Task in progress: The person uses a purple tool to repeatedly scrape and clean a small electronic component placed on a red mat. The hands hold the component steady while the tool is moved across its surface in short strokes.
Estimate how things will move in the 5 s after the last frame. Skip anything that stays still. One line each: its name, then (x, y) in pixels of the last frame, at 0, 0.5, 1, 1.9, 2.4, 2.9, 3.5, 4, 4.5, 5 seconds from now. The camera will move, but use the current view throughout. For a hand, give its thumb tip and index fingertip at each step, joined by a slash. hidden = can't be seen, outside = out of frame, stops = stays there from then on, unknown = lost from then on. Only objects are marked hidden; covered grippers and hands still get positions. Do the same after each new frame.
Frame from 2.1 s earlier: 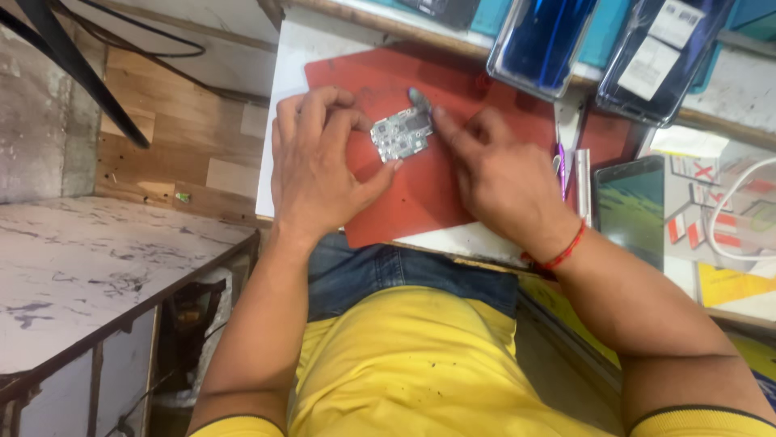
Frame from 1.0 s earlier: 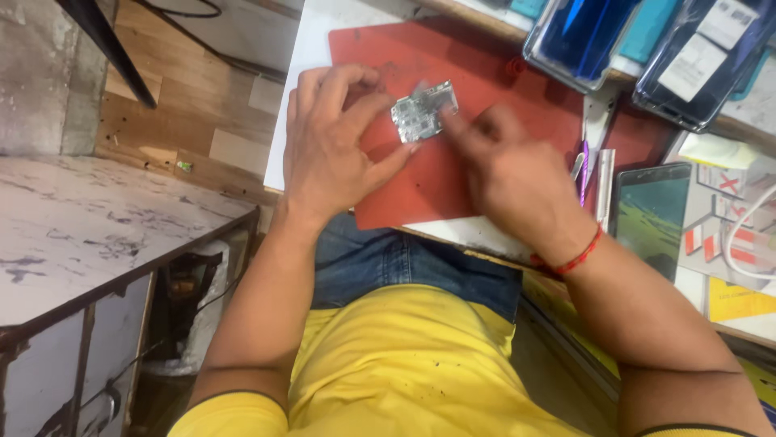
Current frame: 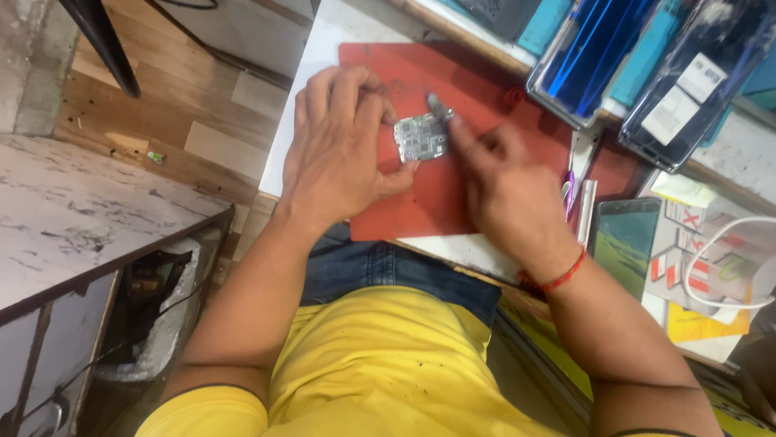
purple toothbrush: (453, 121) (451, 142) (442, 147) (455, 145) (458, 119) (460, 138) (461, 122) (473, 133) (465, 128) (471, 123)
small phone circuit board: (423, 136) (436, 124) (437, 124) (435, 128) (430, 128) (433, 140) (438, 132) stops
left hand: (409, 168)/(389, 120) (382, 116)/(392, 76) (416, 161)/(406, 109) (415, 161)/(402, 111) (417, 163)/(400, 121) (422, 160)/(411, 110) (423, 166)/(412, 122) (421, 163)/(409, 119) stops
right hand: (468, 176)/(449, 132) (470, 183)/(443, 142) (480, 183)/(442, 138) (486, 188)/(455, 139) (479, 180)/(460, 125) (482, 182)/(463, 127) (475, 169)/(460, 121) (485, 181)/(476, 132) (488, 182)/(469, 130) (498, 171)/(474, 120)

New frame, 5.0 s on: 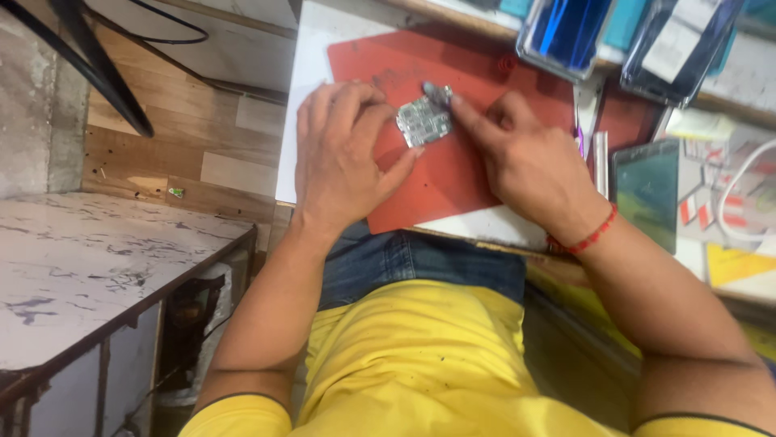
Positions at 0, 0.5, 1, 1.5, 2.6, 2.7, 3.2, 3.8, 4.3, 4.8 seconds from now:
purple toothbrush: (456, 108) (465, 109) (452, 120) (447, 111) (430, 153) (452, 122) (439, 141) (450, 103) stops
left hand: (414, 154)/(392, 117) (407, 160)/(381, 121) (406, 163)/(378, 126) (408, 164)/(377, 129) (408, 164)/(378, 134) (407, 162)/(381, 133) (405, 157)/(388, 122) (406, 155)/(385, 117) (409, 155)/(386, 113) (409, 153)/(388, 110)
right hand: (490, 151)/(459, 105) (504, 160)/(469, 110) (493, 164)/(450, 121) (481, 163)/(441, 116) (484, 178)/(433, 141) (491, 161)/(452, 123) (477, 164)/(438, 135) (482, 146)/(454, 112) (488, 159)/(450, 117) (476, 153)/(447, 118)

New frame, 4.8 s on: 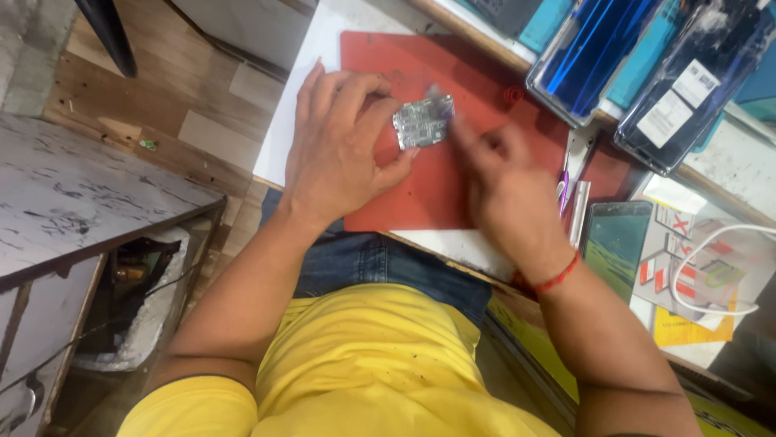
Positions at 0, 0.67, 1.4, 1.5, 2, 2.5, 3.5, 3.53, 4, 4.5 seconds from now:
purple toothbrush: (455, 119) (421, 161) (426, 159) (432, 149) (428, 159) (450, 178) (445, 132) (458, 111) (444, 132) (448, 135)
small phone circuit board: (423, 121) (423, 129) (428, 129) (436, 119) (434, 122) (438, 145) (418, 127) stops
left hand: (409, 157)/(398, 109) (407, 160)/(395, 107) (409, 158)/(404, 105) (414, 152)/(408, 103) (412, 168)/(407, 143) (434, 185)/(423, 145) (400, 161)/(389, 111) (400, 160)/(389, 109) (399, 156)/(389, 107) (400, 154)/(390, 108)
right hand: (475, 172)/(454, 130) (466, 184)/(434, 137) (441, 196)/(428, 148) (448, 195)/(433, 149) (454, 202)/(440, 160) (455, 208)/(446, 169) (472, 191)/(446, 137) stops

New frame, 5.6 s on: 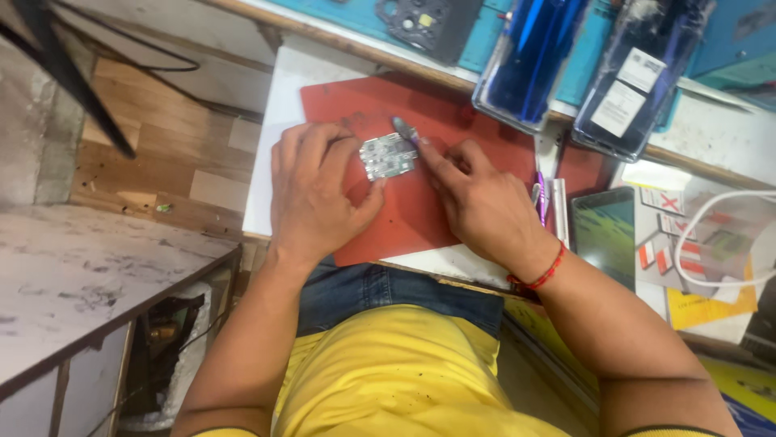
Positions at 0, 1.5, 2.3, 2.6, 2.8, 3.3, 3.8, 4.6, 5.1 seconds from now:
purple toothbrush: (420, 144) (412, 177) (419, 147) (427, 139) (416, 147) (397, 173) (396, 170) (404, 172) (468, 213)
small phone circuit board: (389, 154) (398, 150) (404, 148) (398, 153) (401, 149) (403, 147) (402, 146) (408, 148) (410, 150)
left hand: (377, 184)/(359, 147) (383, 177)/(366, 137) (385, 180)/(369, 141) (386, 180)/(368, 135) (387, 179)/(370, 134) (384, 179)/(369, 142) (384, 179)/(370, 143) (388, 185)/(375, 145) (394, 180)/(380, 136)
right hand: (444, 189)/(421, 146) (452, 205)/(415, 158) (448, 186)/(412, 142) (448, 179)/(424, 143) (457, 190)/(420, 145) (432, 203)/(401, 170) (427, 205)/(400, 173) (437, 210)/(411, 178) (498, 232)/(462, 206)

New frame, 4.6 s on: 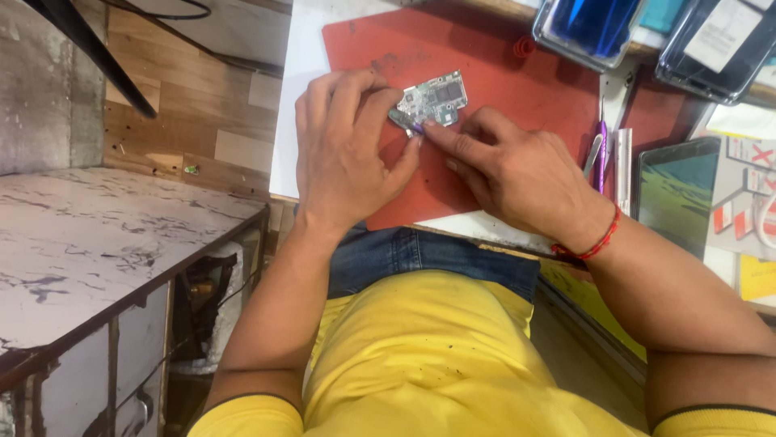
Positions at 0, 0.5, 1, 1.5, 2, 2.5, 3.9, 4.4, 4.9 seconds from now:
purple toothbrush: (427, 131) (501, 173) (504, 156) (480, 148) (460, 120) (455, 102) (443, 151) (427, 105) (455, 120)
right hand: (464, 172)/(435, 137) (536, 194)/(494, 166) (529, 164)/(487, 131) (493, 157)/(464, 129) (495, 156)/(453, 113) (487, 152)/(455, 111) (479, 188)/(440, 139) (454, 151)/(415, 106) (477, 156)/(442, 105)

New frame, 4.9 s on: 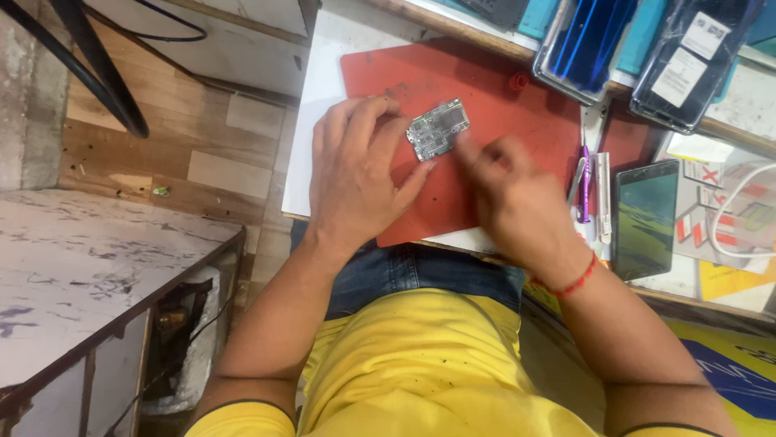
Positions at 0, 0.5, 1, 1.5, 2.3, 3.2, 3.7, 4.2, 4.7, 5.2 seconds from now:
purple toothbrush: (462, 142) (458, 128) (464, 131) (458, 147) (458, 153) (456, 155) (471, 144) (483, 141) (475, 139) (456, 179)
small phone circuit board: (436, 129) (436, 124) (440, 131) (439, 130) (445, 123) (442, 144) (446, 138) (452, 144) (448, 145) (449, 152)
left hand: (425, 167)/(406, 122) (426, 166)/(410, 125) (425, 170)/(411, 128) (422, 166)/(408, 124) (423, 164)/(412, 122) (428, 172)/(418, 126) (425, 176)/(414, 133) (437, 186)/(417, 141) stops
right hand: (481, 175)/(450, 128) (479, 178)/(456, 131) (473, 172)/(456, 130) (473, 174)/(440, 125) (477, 188)/(445, 135) (461, 178)/(445, 132) (487, 185)/(473, 149) (509, 202)/(479, 153) (511, 176)/(474, 130) (504, 197)/(461, 152)

